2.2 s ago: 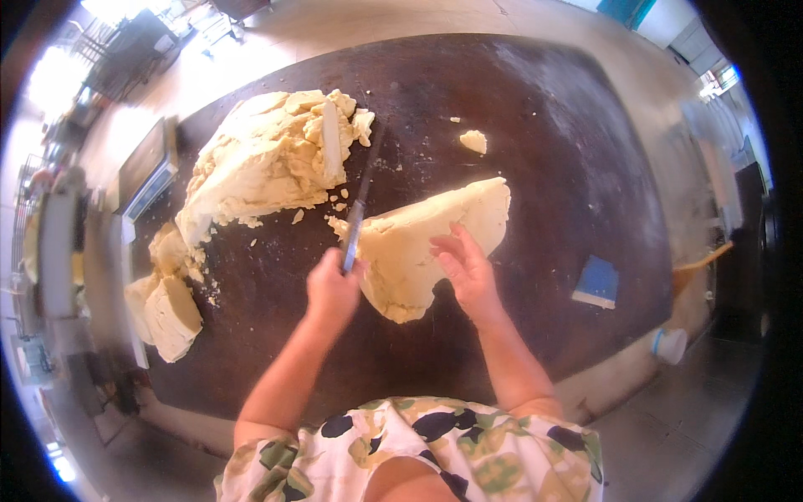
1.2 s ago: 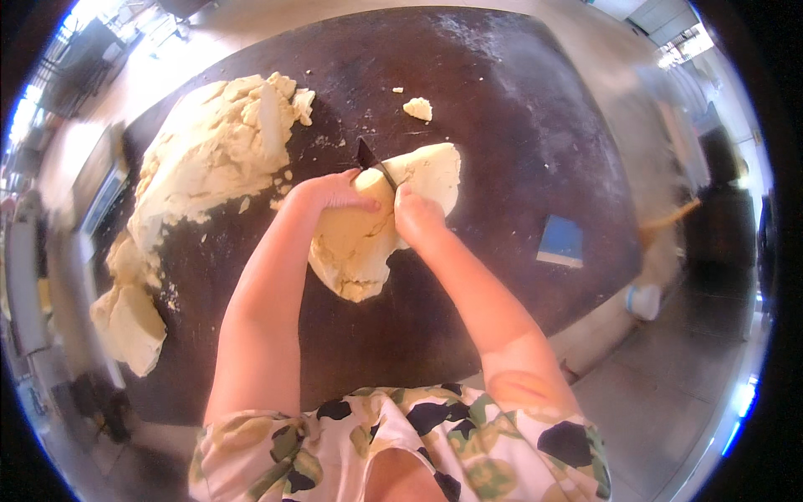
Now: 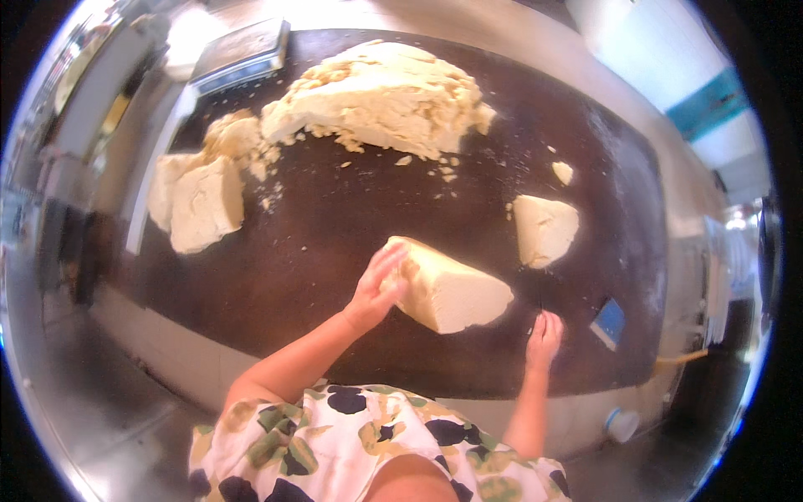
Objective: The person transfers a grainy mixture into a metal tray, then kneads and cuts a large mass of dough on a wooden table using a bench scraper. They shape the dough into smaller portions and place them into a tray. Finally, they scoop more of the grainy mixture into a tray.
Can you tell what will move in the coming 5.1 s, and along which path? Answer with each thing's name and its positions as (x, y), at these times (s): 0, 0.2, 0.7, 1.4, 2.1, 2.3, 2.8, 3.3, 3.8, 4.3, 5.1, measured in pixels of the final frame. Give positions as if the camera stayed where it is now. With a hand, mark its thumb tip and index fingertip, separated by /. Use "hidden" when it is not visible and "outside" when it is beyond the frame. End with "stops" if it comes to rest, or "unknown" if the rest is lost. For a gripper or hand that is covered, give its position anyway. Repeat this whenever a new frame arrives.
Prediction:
long knife: (541, 321) (535, 338) (535, 338) hidden hidden hidden hidden hidden hidden hidden hidden
large dough slab: (445, 289) (441, 293) (306, 248) (263, 235) stops
wedge-shaped dough chunk: (545, 230) (545, 230) (545, 230) (545, 230) (537, 234) (531, 230) (511, 225) (482, 248) (348, 232) (164, 301) (50, 88)
small dough scrap: (562, 172) (562, 172) (562, 172) (561, 170) (575, 227) hidden hidden hidden hidden hidden hidden
left hand: (404, 289)/(404, 250) (392, 271)/(392, 249) (248, 230)/(268, 207) (353, 283)/(366, 276) (488, 261)/(488, 245) (510, 222)/(502, 222) (482, 204)/(496, 219) (456, 222)/(481, 223) (285, 216)/(323, 192) (147, 268)/(162, 256) (73, 321)/(83, 313)
right hand: (539, 318)/(544, 311) (492, 285)/(473, 278) (366, 254)/(357, 232) (561, 181)/(573, 167) (576, 217)/(567, 209) (565, 219)/(562, 210) (542, 213)/(531, 189) (491, 247)/(495, 223) (442, 213)/(438, 163) (158, 274)/(147, 274) unknown

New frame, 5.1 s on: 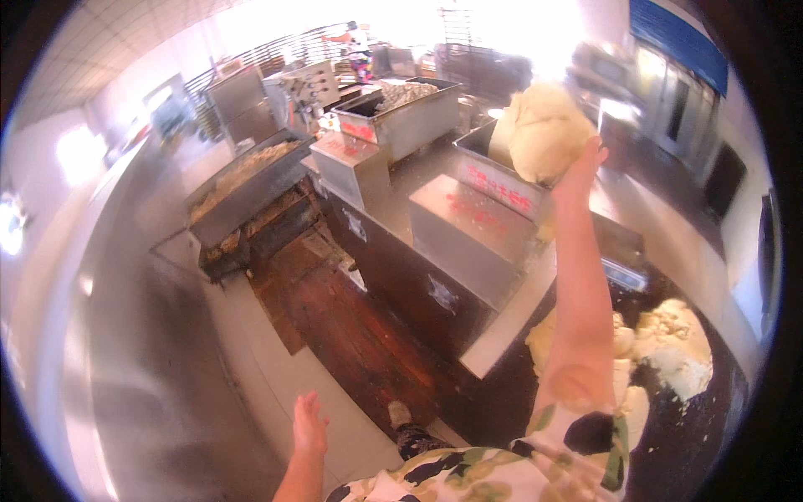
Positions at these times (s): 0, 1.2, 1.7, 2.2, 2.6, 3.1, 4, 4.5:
wedge-shaped dough chunk: (543, 133) (447, 117) hidden hidden hidden hidden hidden hidden
square metal scoop tray: hidden (342, 132) (342, 132) (342, 132) (358, 140) (353, 143) (186, 197) (184, 213)
left hand: (299, 399)/(313, 392) (257, 252)/(264, 255) (253, 231)/(257, 232) (302, 161)/(306, 163) (351, 146)/(350, 151) (342, 155)/(344, 156) (171, 221)/(170, 223) (170, 228)/(168, 234)
right hand: (594, 141)/(593, 137) (414, 154)/(429, 136) (373, 118)/(384, 109) (377, 129)/(383, 110) (378, 133)/(385, 117) (378, 133)/(385, 119) (264, 145)/(265, 145) (265, 175)/(269, 178)

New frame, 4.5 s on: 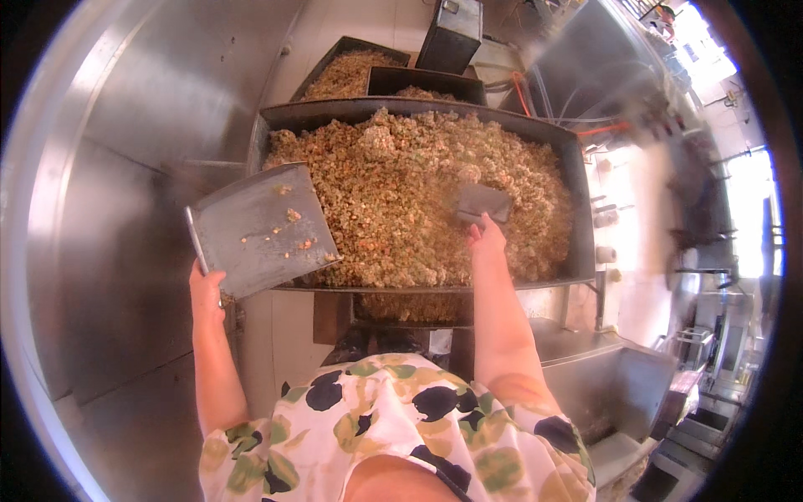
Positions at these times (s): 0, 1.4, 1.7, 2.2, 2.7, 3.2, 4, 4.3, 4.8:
square metal scoop tray: (263, 231) (333, 244) (337, 245) (328, 247) (327, 245) (323, 249) (331, 244) stops
metal bench scraper: (483, 205) (547, 259) (516, 256) (529, 260) (504, 262) (415, 243) (519, 159) (476, 167) (333, 204)
left hand: (221, 272)/(213, 252) (274, 264)/(273, 237) (277, 264)/(274, 238) (277, 266)/(274, 239) (278, 265)/(276, 235) (277, 265)/(273, 241) (281, 268)/(275, 243) (286, 266)/(280, 242) (288, 265)/(280, 240)
right hand: (483, 212)/(482, 219) (539, 263)/(539, 254) (505, 244)/(501, 240) (526, 259)/(529, 251) (493, 272)/(494, 266) (406, 242)/(408, 234) (507, 168)/(511, 165) (461, 184)/(466, 177) (347, 217)/(347, 209)

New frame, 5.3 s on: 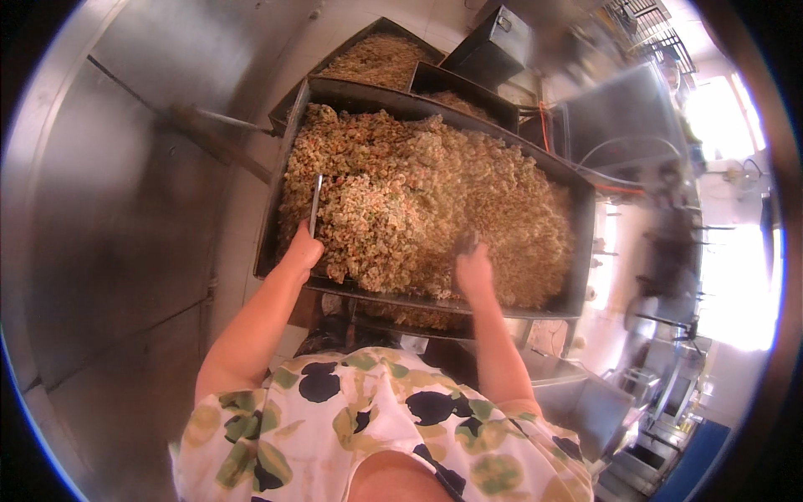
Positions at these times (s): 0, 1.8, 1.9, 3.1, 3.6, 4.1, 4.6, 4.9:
square metal scoop tray: (365, 231) (395, 218) (406, 223) (674, 248) (677, 350) (428, 151) (200, 170) (180, 176)
metal bench scraper: (465, 248) (505, 282) (505, 282) (505, 282) (505, 282) (505, 282) (505, 282) (379, 168)
left hand: (320, 245)/(314, 217) (337, 218)/(336, 213) (341, 223)/(341, 218) (683, 236)/(682, 230) (705, 314)/(706, 303) (355, 154)/(355, 141) (156, 202)/(159, 195) (144, 209)/(145, 194)
right hand: (461, 254)/(471, 237) (496, 230)/(493, 218) (503, 237)/(498, 224) (670, 309)/(658, 301) (621, 415)/(621, 405) (610, 438)/(611, 431) (497, 236)/(493, 227) (396, 152)/(404, 158)

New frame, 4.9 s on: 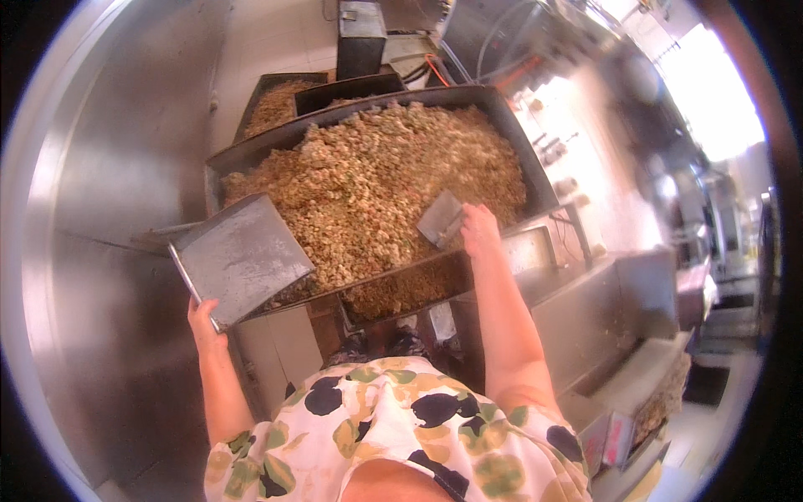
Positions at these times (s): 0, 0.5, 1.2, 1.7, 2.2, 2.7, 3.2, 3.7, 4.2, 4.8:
square metal scoop tray: (242, 261) (242, 264) (237, 275) (221, 276) (207, 287) (203, 287) (181, 303) (173, 333) (168, 311) (149, 316)
metal bench scraper: (443, 218) (437, 216) (311, 132) (399, 194) (251, 156) (315, 194) (326, 174) (226, 202) (355, 213) (244, 236)
left hand: (210, 302)/(204, 284) (217, 304)/(210, 291) (215, 325)/(203, 314) (202, 326)/(188, 313) (192, 340)/(177, 328) (185, 340)/(173, 328) (164, 354)/(154, 347) (165, 397)/(152, 385) (153, 370)/(146, 360) (135, 380)/(131, 383)
right hand: (464, 205)/(468, 206) (440, 202)/(448, 198) (316, 132)/(312, 130) (394, 182)/(386, 182) (254, 152)/(250, 151) (321, 181)/(320, 183) (317, 171)/(310, 172) (231, 193)/(230, 195) (349, 223)/(346, 221) (242, 257)/(240, 258)

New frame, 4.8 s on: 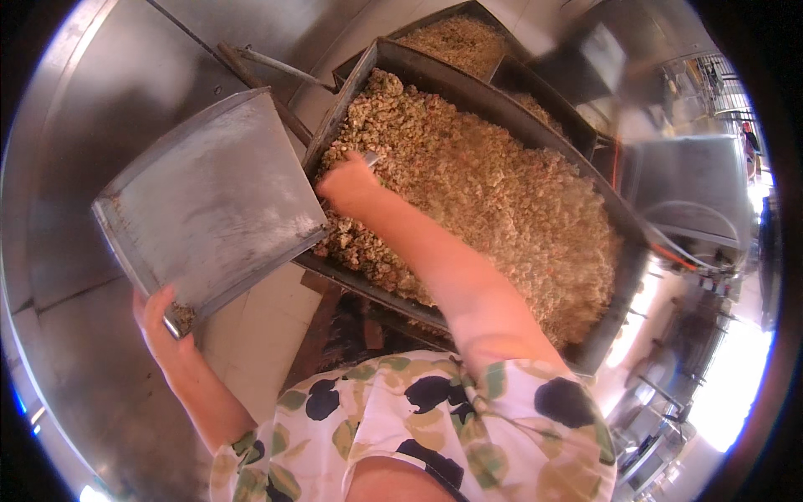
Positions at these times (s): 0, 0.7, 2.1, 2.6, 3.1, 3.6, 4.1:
square metal scoop tray: (211, 211) (337, 189) (422, 226) (427, 231) (432, 232) (422, 228) (423, 224)
metal bench scraper: (351, 172) (462, 265) (519, 261) (541, 262) (519, 291) (502, 236) (524, 294)
left hand: (165, 287)/(149, 268) (274, 220)/(268, 173) (385, 226)/(376, 198) (378, 230)/(372, 197) (381, 233)/(375, 196) (368, 230)/(366, 198) (370, 226)/(371, 200)
right hand: (342, 199)/(339, 197) (466, 265)/(462, 259) (519, 259)/(517, 251) (535, 265)/(542, 261) (515, 282)/(517, 283) (499, 236)/(506, 244) (538, 281)/(563, 284)

